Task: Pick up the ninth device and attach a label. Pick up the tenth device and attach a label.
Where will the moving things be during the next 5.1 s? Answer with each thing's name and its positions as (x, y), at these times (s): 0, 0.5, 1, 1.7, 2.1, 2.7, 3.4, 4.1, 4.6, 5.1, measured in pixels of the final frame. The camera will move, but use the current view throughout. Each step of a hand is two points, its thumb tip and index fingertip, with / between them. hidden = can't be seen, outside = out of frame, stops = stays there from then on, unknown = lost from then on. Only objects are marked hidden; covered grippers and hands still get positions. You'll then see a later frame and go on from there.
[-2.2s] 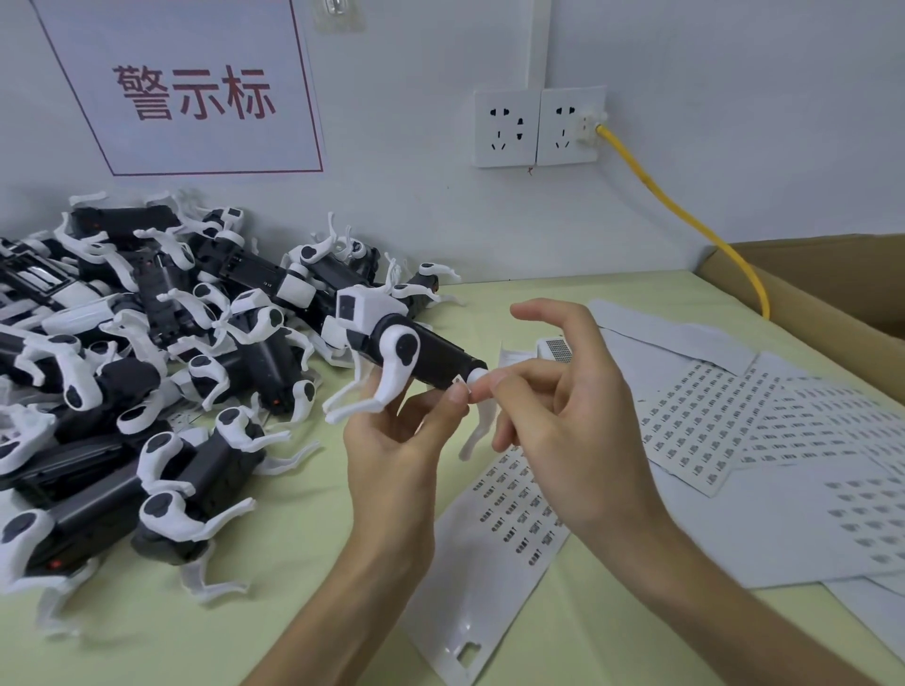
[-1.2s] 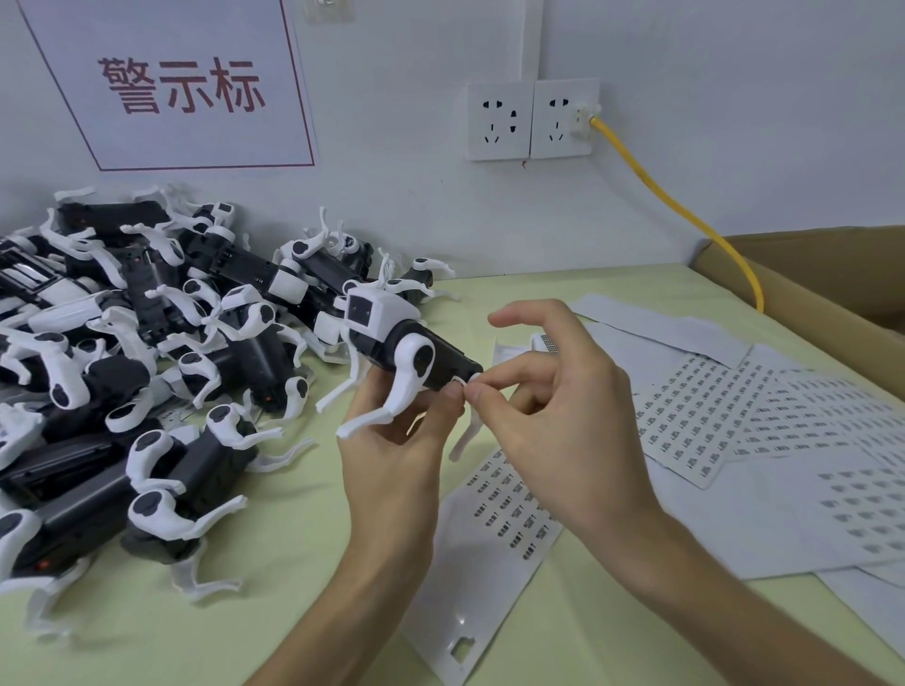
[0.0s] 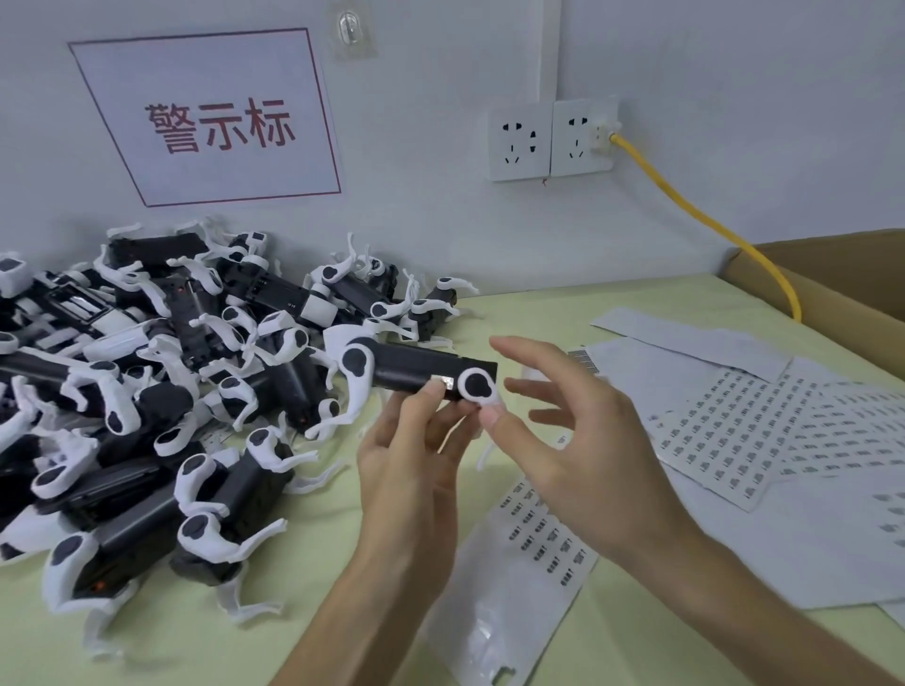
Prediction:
black and white robot dog: (410, 369) (409, 360) (433, 358) (428, 361) (417, 365) (412, 370) (443, 370) outside hidden hidden
white sheet of labels: (516, 573) (516, 573) (516, 573) (516, 573) (516, 573) (516, 573) (516, 573) (581, 516) (551, 494) (531, 497)
small white printed label: (443, 382) (438, 374) (477, 379) (458, 384) (447, 387) (457, 386) (468, 385) hidden hidden hidden
left hand: (448, 385)/(444, 386) (456, 378)/(456, 386) (471, 397)/(482, 360) (475, 389)/(480, 376) (428, 377)/(476, 389) (442, 376)/(466, 383) (462, 392)/(484, 381) (574, 499)/(590, 450) (540, 478)/(570, 446) (531, 480)/(560, 460)
right hand: (484, 403)/(485, 339) (486, 405)/(471, 344) (501, 396)/(488, 371) (510, 393)/(490, 368) (500, 401)/(476, 370) (501, 401)/(472, 368) (495, 405)/(478, 367) outside/(889, 316) (499, 325)/(492, 306) (430, 333)/(434, 316)

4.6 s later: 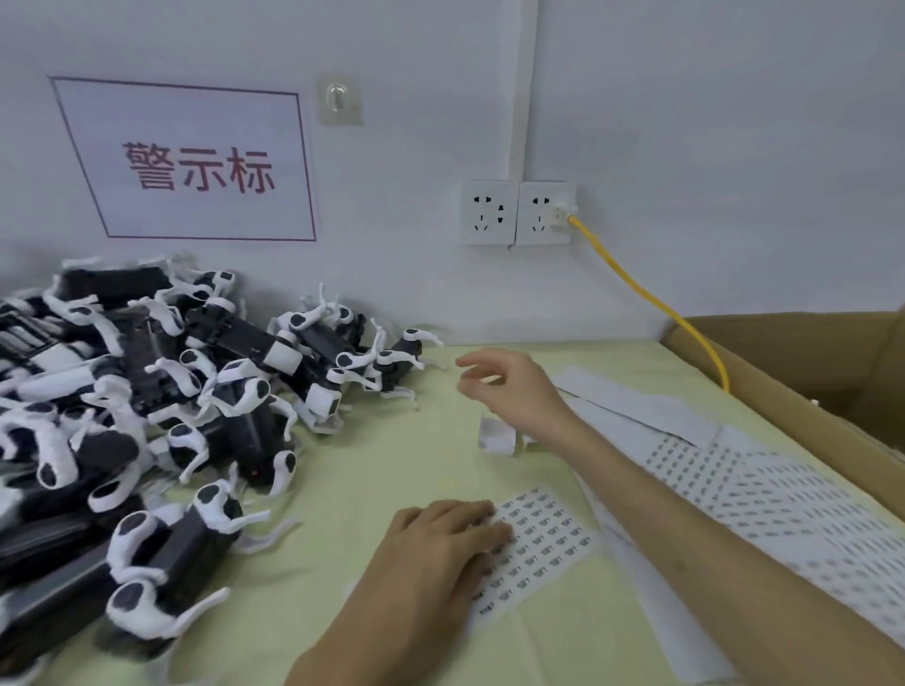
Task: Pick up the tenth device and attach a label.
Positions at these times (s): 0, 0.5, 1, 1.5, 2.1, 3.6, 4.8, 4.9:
black and white robot dog: (397, 361) (394, 372) (445, 390) (443, 459) (464, 501) (432, 467) (482, 422) (475, 431)
white sheet of labels: (502, 563) (483, 565) (457, 578) (457, 578) (457, 578) (457, 578) (481, 604) (491, 623)
left hand: (492, 542)/(522, 510) (484, 544)/(513, 523) (427, 457)/(374, 398) (425, 476)/(416, 450) (452, 523)/(439, 460) (414, 457)/(405, 428) (489, 601)/(469, 543) (494, 616)/(481, 577)
right hand: (460, 384)/(455, 366) (394, 385)/(398, 368) (430, 432)/(442, 375) (492, 427)/(478, 388) (450, 506)/(467, 481) (454, 472)/(449, 437) (487, 430)/(499, 405) (480, 442)/(494, 409)

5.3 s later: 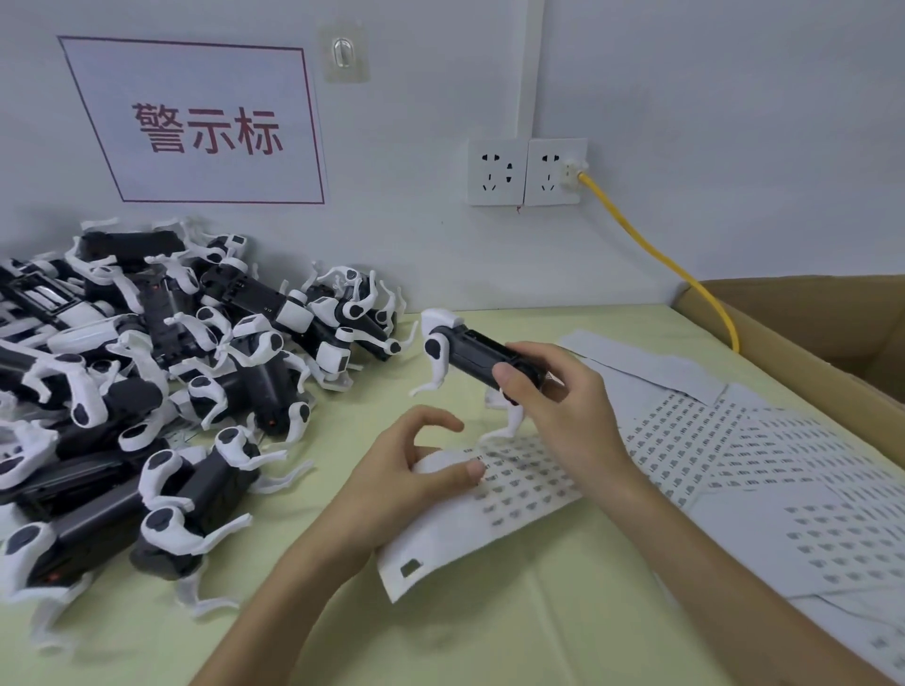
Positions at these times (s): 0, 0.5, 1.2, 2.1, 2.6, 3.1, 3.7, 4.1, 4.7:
black and white robot dog: (482, 358) (404, 392) (340, 389) (326, 385) (340, 394) (348, 391) (343, 398) (357, 399) (375, 385)
white sheet of labels: (478, 504) (469, 489) (529, 394) (435, 434) (440, 421) (443, 427) (438, 449) (460, 457) (448, 479)
left hand: (496, 468)/(470, 430) (441, 389)/(460, 391) (377, 390)/(380, 411) (453, 424)/(443, 386) (445, 409)/(439, 377) (451, 428)/(427, 382) (429, 418)/(432, 405) (433, 416)/(415, 409) (446, 414)/(437, 389)
right hand: (497, 367)/(504, 348) (490, 368)/(463, 353) (534, 379)/(527, 383) (463, 403)/(451, 379) (462, 402)/(465, 387) (481, 402)/(476, 407) (463, 391)/(467, 386) (453, 406)/(460, 392) (473, 406)/(494, 397)

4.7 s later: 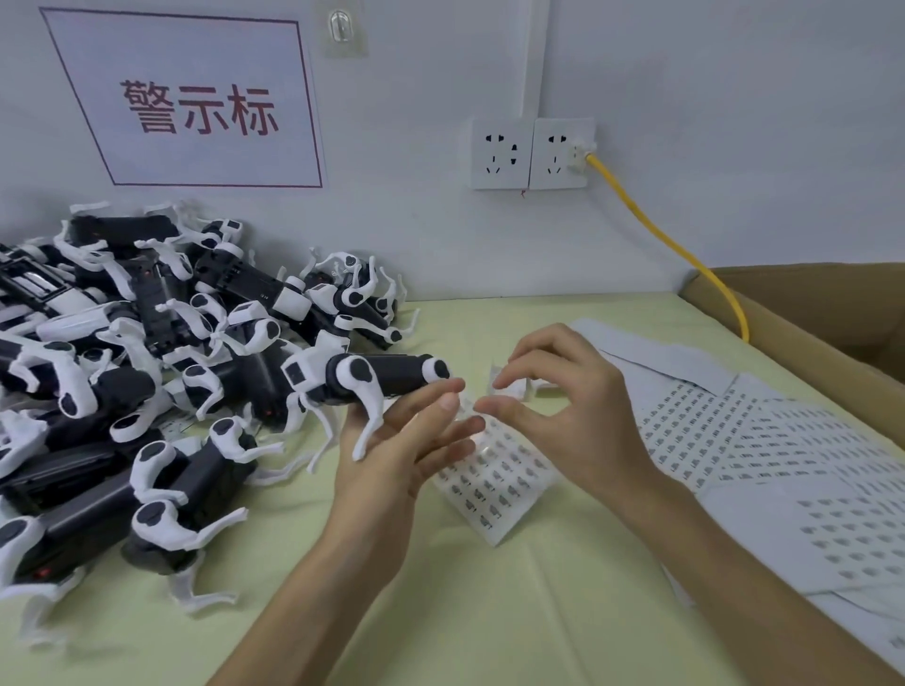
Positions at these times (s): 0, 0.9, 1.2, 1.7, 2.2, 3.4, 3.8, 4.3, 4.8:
black and white robot dog: (375, 375) (375, 369) (365, 371) (379, 366) (371, 368) (366, 370) (360, 371) (327, 376) (366, 374)
small white printed label: hidden (467, 417) (473, 357) (419, 369) (415, 367) (412, 369) (391, 371) (369, 373) (405, 375)
left hand: (449, 405)/(439, 379) (440, 384)/(432, 369) (385, 365)/(417, 361) (431, 383)/(430, 362) (414, 372)/(423, 359) (420, 376)/(414, 367) (406, 372)/(410, 377) (366, 375)/(379, 385) (418, 384)/(422, 382)
right hand: (477, 396)/(499, 388) (469, 407)/(472, 410) (495, 354)/(470, 361) (478, 369)/(423, 365) (468, 383)/(418, 366) (456, 396)/(411, 363) (453, 399)/(406, 370) (459, 396)/(419, 376) (455, 395)/(443, 343)

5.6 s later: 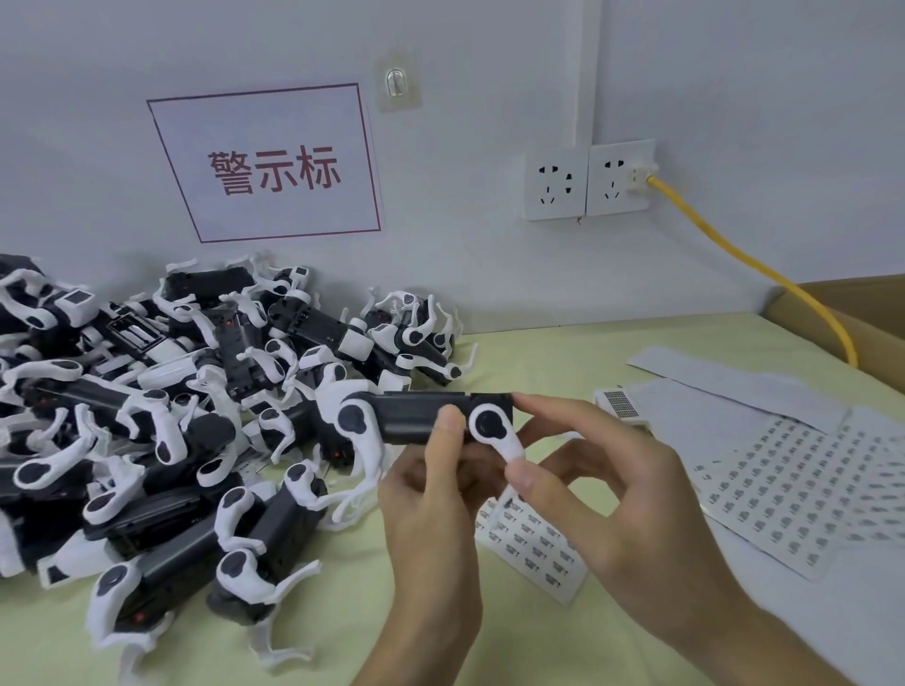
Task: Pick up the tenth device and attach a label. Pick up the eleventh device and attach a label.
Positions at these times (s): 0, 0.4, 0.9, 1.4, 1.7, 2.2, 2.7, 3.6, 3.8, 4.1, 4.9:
black and white robot dog: (417, 417) (430, 415) (416, 421) (420, 413) (432, 411) (434, 409) (431, 409) (442, 422) (446, 419) (467, 421) outside
white sheet of labels: (515, 535) (515, 535) (515, 535) (515, 535) (515, 535) (515, 535) (515, 535) (515, 535) (515, 535) (515, 535) (495, 487)
small white printed label: hidden hidden (453, 433) (454, 421) (469, 418) (476, 418) (471, 414) (480, 435) (482, 434) (488, 434) hidden
left hand: (461, 411)/(491, 442) (482, 420)/(499, 425) (475, 443)/(477, 436) (469, 426)/(481, 445) (480, 421)/(482, 446) (494, 424)/(501, 445) (490, 422)/(495, 446) (503, 446)/(490, 463) (479, 419)/(514, 442) (473, 416)/(529, 462) (568, 520)/(573, 489)
right hand: (514, 468)/(511, 399) (535, 455)/(525, 387) (517, 474)/(512, 401) (517, 471)/(516, 400) (525, 453)/(520, 391) (535, 450)/(521, 385) (534, 448)/(521, 385) (531, 446)/(525, 393) (510, 446)/(507, 410) (526, 444)/(518, 421) outside

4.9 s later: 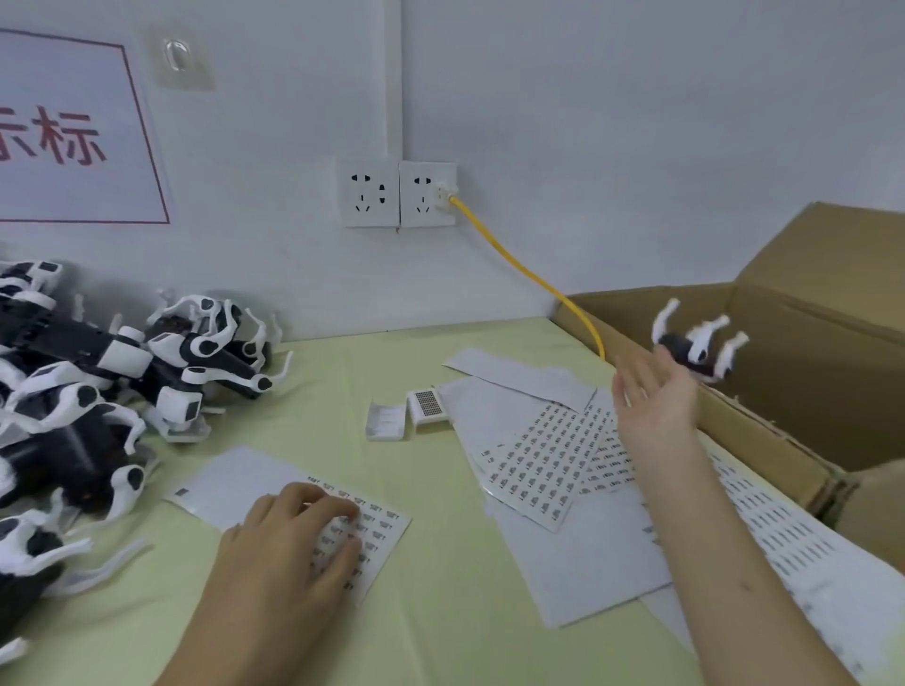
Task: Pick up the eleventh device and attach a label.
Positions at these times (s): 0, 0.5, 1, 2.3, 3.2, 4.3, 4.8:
black and white robot dog: (219, 365) (219, 365) (205, 353) (256, 429) (197, 433) (214, 415) (239, 412)
white sheet of labels: (283, 502) (302, 501) (267, 492) (325, 531) (335, 549) (311, 477) (331, 509)
left hand: (361, 522)/(370, 490) (347, 514)/(365, 492) (331, 534)/(333, 534) (205, 420)/(267, 404) (194, 427)/(229, 497) (306, 482)/(280, 434) (330, 491)/(288, 414)
right hand: (663, 362)/(644, 351) (413, 383)/(397, 377) (158, 364)/(203, 310) (342, 474)/(340, 443) (388, 502)/(362, 503) (330, 459)/(327, 420) (341, 454)/(333, 444)

